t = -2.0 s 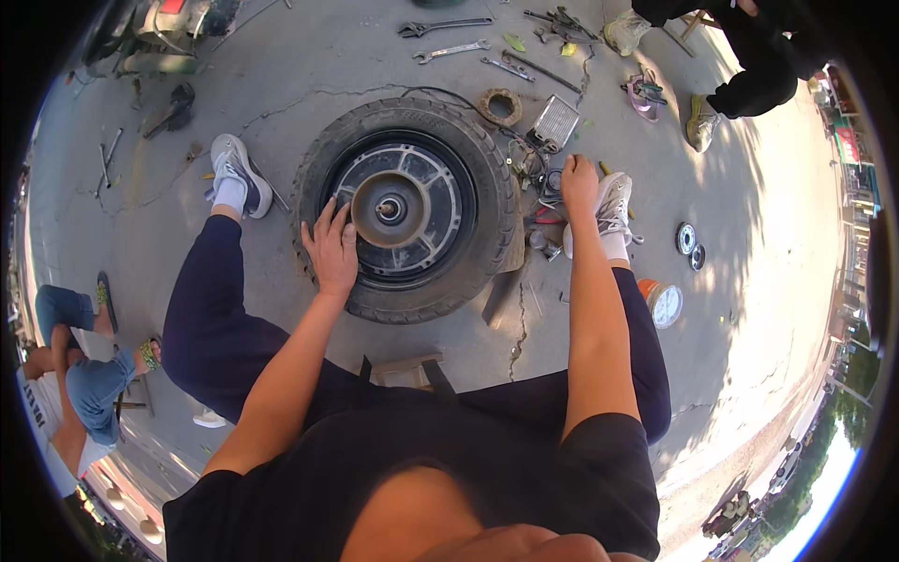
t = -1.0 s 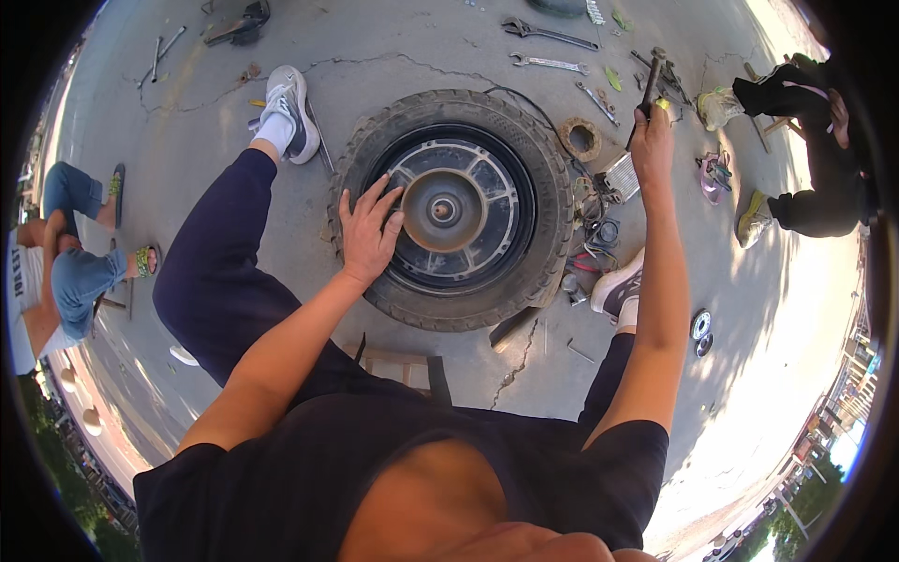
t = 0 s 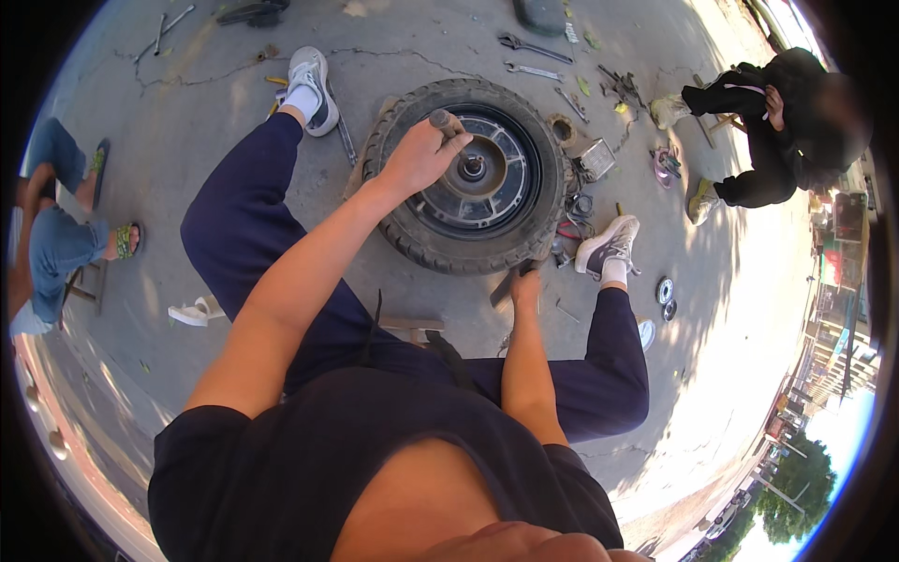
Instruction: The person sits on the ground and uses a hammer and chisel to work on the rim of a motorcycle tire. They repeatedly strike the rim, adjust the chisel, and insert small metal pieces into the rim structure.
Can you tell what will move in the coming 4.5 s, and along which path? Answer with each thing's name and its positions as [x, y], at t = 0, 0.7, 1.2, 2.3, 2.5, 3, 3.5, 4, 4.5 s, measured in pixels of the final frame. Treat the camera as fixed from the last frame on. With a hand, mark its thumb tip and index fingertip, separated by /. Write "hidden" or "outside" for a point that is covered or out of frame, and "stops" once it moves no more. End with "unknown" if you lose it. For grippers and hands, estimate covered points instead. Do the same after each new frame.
steel chisel: [448, 131] [486, 132] [489, 132] [489, 134] [491, 132] [491, 127] [499, 141] [503, 136] [503, 128]
ball-peen hammer with wooden handle: [523, 277] [536, 283] [603, 245] [570, 186] [559, 183] [594, 203] [600, 245] [613, 198] [599, 207]
left hand: [468, 137]/[457, 139] [499, 143]/[482, 145] [501, 148]/[484, 144] [498, 146]/[488, 139] [499, 146]/[486, 143] [499, 141]/[482, 137] [503, 152]/[491, 148] [510, 150]/[496, 145] [513, 141]/[498, 136]
right hand: [511, 267]/[530, 271] [529, 267]/[541, 273] [607, 230]/[589, 234] [562, 155]/[564, 188] [552, 153]/[555, 186] [591, 168]/[570, 183] [603, 215]/[578, 220] [599, 163]/[591, 178] [589, 173]/[582, 191]

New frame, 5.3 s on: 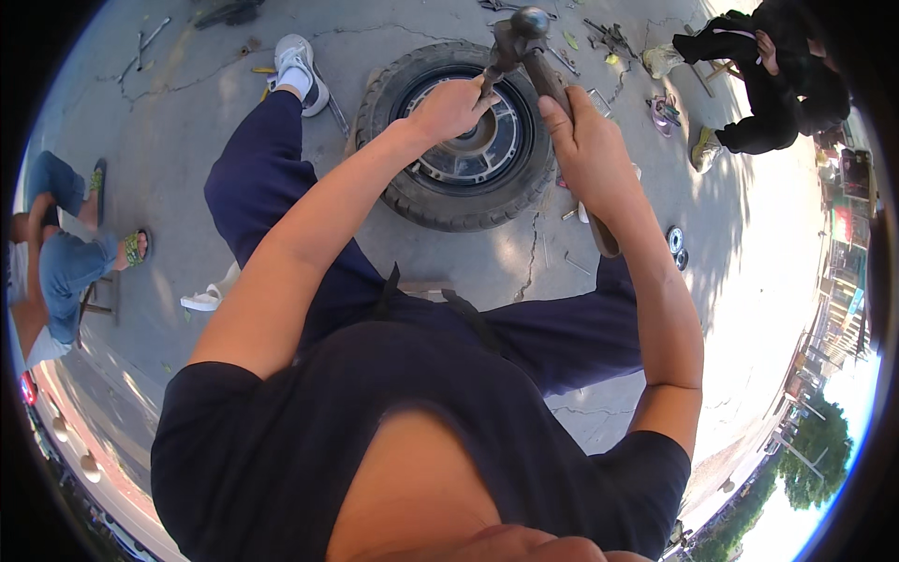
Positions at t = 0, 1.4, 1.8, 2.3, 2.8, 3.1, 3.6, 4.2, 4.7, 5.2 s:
steel chisel: [486, 89] [480, 84] [471, 89] [423, 96] [440, 114] [441, 112] [425, 110] [400, 96] [390, 118] [387, 113]
ball-peen hammer with wooden handle: [562, 119] [570, 135] [591, 165] [586, 184] [559, 188] [557, 189] [552, 191] [580, 202] [620, 278] [628, 272]
left hand: [494, 96]/[481, 92] [494, 108]/[478, 106] [481, 104]/[466, 107] [435, 106]/[424, 102] [439, 123]/[432, 99] [437, 125]/[434, 101] [431, 111]/[423, 107] [417, 72]/[424, 86] [420, 108]/[415, 102] [411, 108]/[408, 102]
right hand: [541, 92]/[563, 93] [553, 119]/[565, 121] [600, 142]/[573, 151] [597, 169]/[571, 177] [562, 172]/[543, 184] [559, 173]/[542, 185] [554, 172]/[536, 186] [586, 179]/[557, 191] [671, 220]/[644, 236] [675, 220]/[652, 226]

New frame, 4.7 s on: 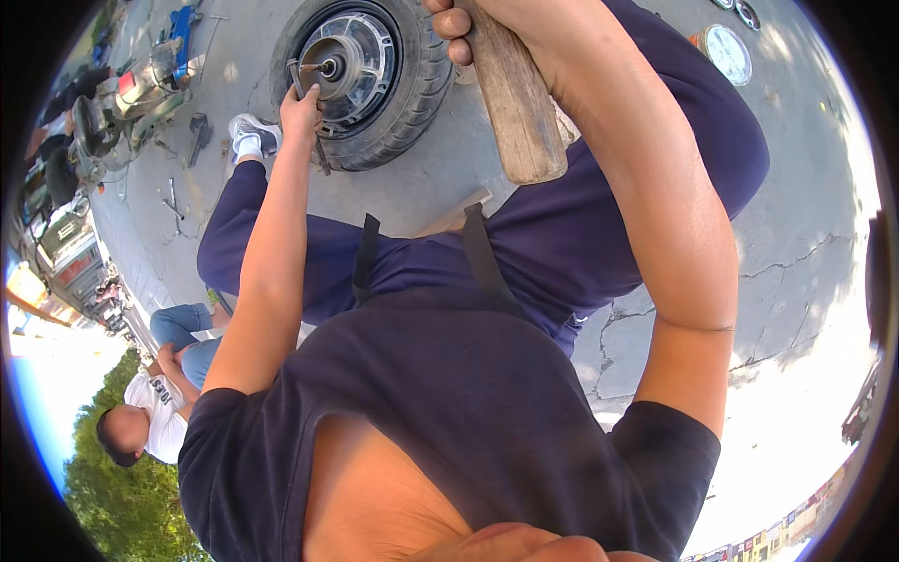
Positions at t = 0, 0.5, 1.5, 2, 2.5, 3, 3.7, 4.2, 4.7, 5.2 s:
steel chisel: [306, 112] [305, 110] [269, 62] [289, 45] [293, 43] [291, 40] [293, 41] [282, 58] [297, 54] [295, 52]
ball-peen hammer with wooden handle: [499, 56] [527, 42] [336, 33] [266, 67] [134, 122] [143, 108] [150, 97] [256, 64] [252, 76] [190, 107]
left hand: [317, 86]/[314, 84] [316, 90]/[313, 88] [264, 53]/[279, 43] [289, 41]/[307, 39] [292, 42]/[306, 41] [293, 39]/[303, 38] [296, 41]/[307, 40] [284, 54]/[297, 50] [300, 49]/[310, 48] [300, 46]/[309, 47]
right hand: outside outside outside/[377, 11] [285, 31]/[320, 39] [168, 66]/[211, 55] [180, 54]/[221, 48] [189, 33]/[234, 29] [285, 15]/[316, 32] [273, 44]/[306, 54] [213, 86]/[250, 61]

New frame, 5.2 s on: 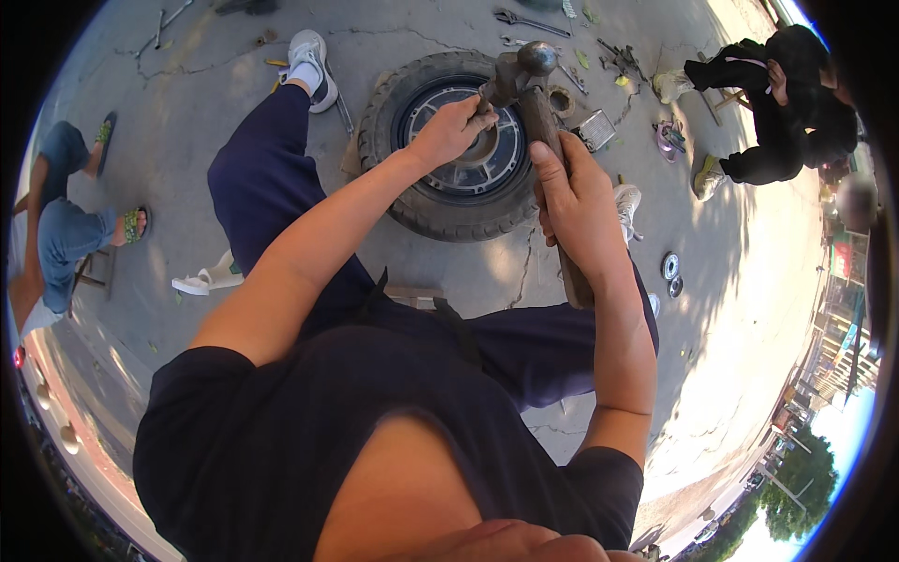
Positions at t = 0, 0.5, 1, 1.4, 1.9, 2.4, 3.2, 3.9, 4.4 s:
steel chisel: [482, 108] [485, 111] [485, 112] [486, 118] [369, 73] [343, 149] stops
ball-peen hammer with wooden handle: [549, 162] [568, 141] [581, 120] [575, 179] [602, 225] [527, 272] [518, 261] stops
left hand: [496, 116]/[489, 116] [496, 119]/[490, 118] [495, 121]/[489, 119] [498, 127]/[492, 126] [391, 57]/[394, 70] [358, 121]/[353, 125] [383, 129]/[363, 121] [381, 130]/[364, 122] [374, 132]/[359, 126]
right hand: [537, 143]/[536, 143] [559, 126]/[567, 132] [578, 107]/[566, 115] [573, 154]/[558, 171] [604, 200]/[595, 204] [535, 244]/[538, 257] [448, 167]/[492, 120] stops

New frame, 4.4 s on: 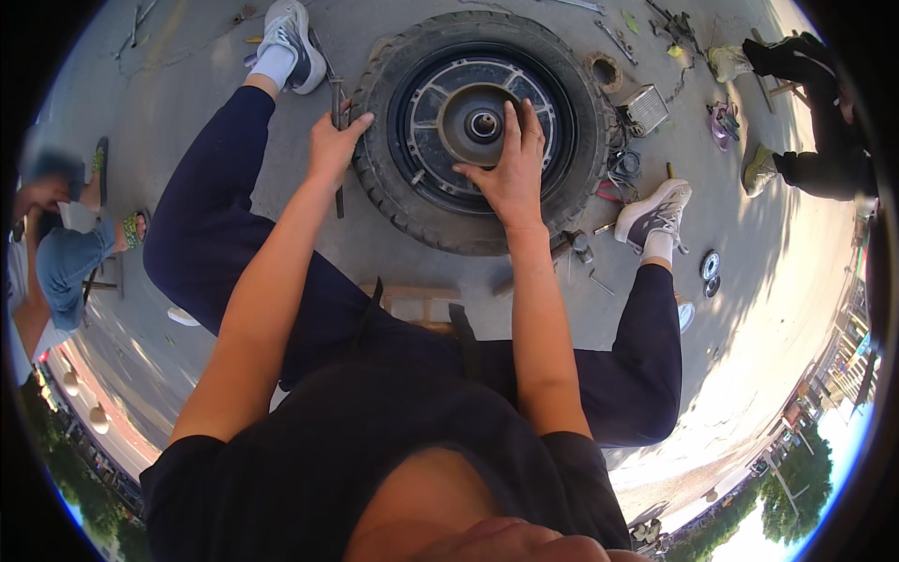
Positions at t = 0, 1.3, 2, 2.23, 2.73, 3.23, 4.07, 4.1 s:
steel chisel: [339, 140] [367, 116] [382, 113] [403, 103] [419, 111] [427, 109] [348, 147] [343, 146]
motorcycle wheel with tire and hub motor: [480, 131] [492, 133] [501, 133] [486, 129] [478, 131] [486, 131] [477, 127] [476, 128]
left hand: [369, 117]/[354, 107] [395, 99]/[397, 97] [408, 103]/[405, 101] [427, 105]/[423, 102] [438, 108]/[443, 107] [441, 110]/[447, 107] [342, 103]/[356, 118] [337, 104]/[351, 119]
right hand: [461, 168]/[511, 102] [586, 145]/[571, 148] [526, 117]/[536, 108] [525, 110]/[535, 108] [542, 109]/[542, 118] [565, 106]/[557, 109] [536, 235]/[547, 243] [538, 234]/[548, 241]

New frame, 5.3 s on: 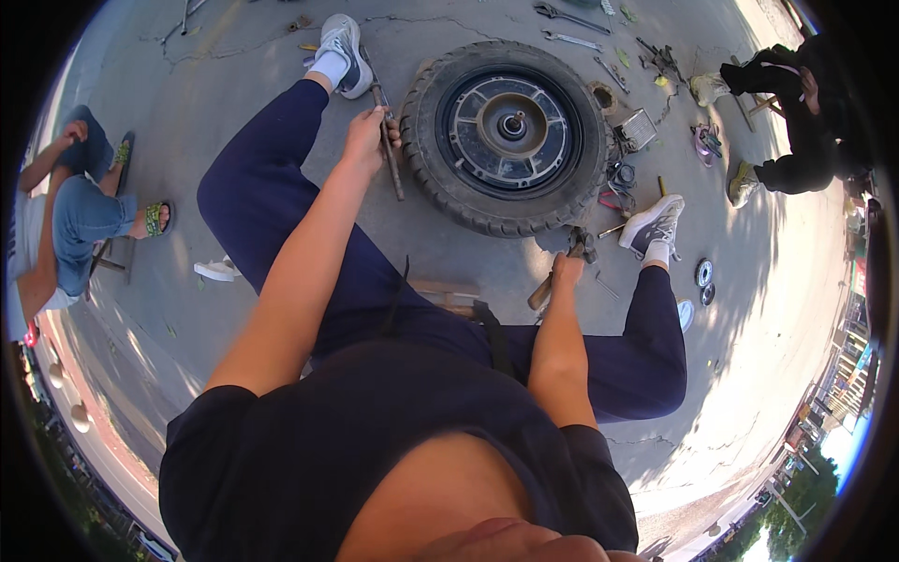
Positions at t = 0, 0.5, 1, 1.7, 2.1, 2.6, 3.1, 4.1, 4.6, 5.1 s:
steel chisel: [386, 138] [436, 162] [454, 146] [512, 57] [518, 78] [531, 90] [524, 96] [535, 101] [540, 99] [546, 99]
ball-peen hammer with wooden handle: [560, 268] [556, 267] [556, 266] [552, 265] [551, 265] [637, 238] [649, 152] [623, 123] [709, 61] [644, 128]
left hand: [379, 106]/[390, 108] [452, 132]/[460, 111] [457, 113]/[477, 102] [520, 56]/[516, 50] [526, 82]/[522, 76] [541, 100]/[527, 100] [536, 108]/[528, 100] [544, 111]/[532, 96] [545, 109]/[533, 98] [551, 112]/[539, 100]
right hand: [559, 253]/[570, 260] [554, 250]/[567, 258] [552, 250]/[564, 258] [551, 248]/[565, 257] [549, 248]/[561, 255] [634, 218]/[627, 221] [625, 124]/[612, 143] [597, 92]/[587, 104] [689, 66]/[651, 73] [619, 95]/[608, 117]

